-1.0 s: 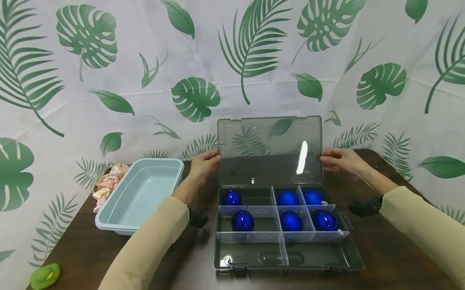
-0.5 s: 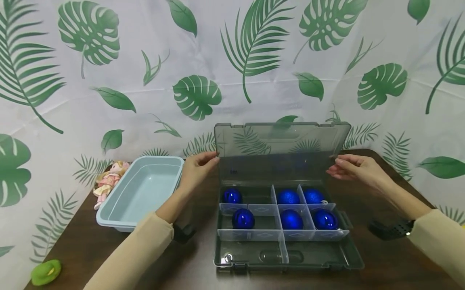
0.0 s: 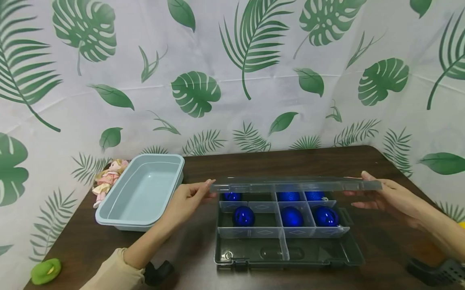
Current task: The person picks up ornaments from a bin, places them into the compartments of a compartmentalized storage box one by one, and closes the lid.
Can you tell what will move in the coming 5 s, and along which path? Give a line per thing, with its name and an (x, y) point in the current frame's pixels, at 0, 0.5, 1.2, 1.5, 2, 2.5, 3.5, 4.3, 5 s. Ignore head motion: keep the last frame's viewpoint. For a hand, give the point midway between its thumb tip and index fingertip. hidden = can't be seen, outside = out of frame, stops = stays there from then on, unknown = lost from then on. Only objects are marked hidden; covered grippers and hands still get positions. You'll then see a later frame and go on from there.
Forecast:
translucent gray compartment storage box with hinged lid: (286, 218) (282, 202) (275, 186) stops
right hand: (353, 179) (338, 182) (326, 176) (326, 176) (324, 176) (266, 206) (244, 223) (242, 224) (235, 218)

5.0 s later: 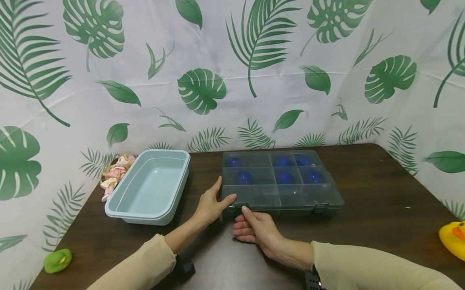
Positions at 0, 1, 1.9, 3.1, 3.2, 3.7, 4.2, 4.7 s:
left hand: (230, 185) (306, 188) (314, 200) stops
right hand: (241, 214) (306, 220) (323, 215) (325, 215) (324, 215) (325, 217) (324, 214) (323, 209)

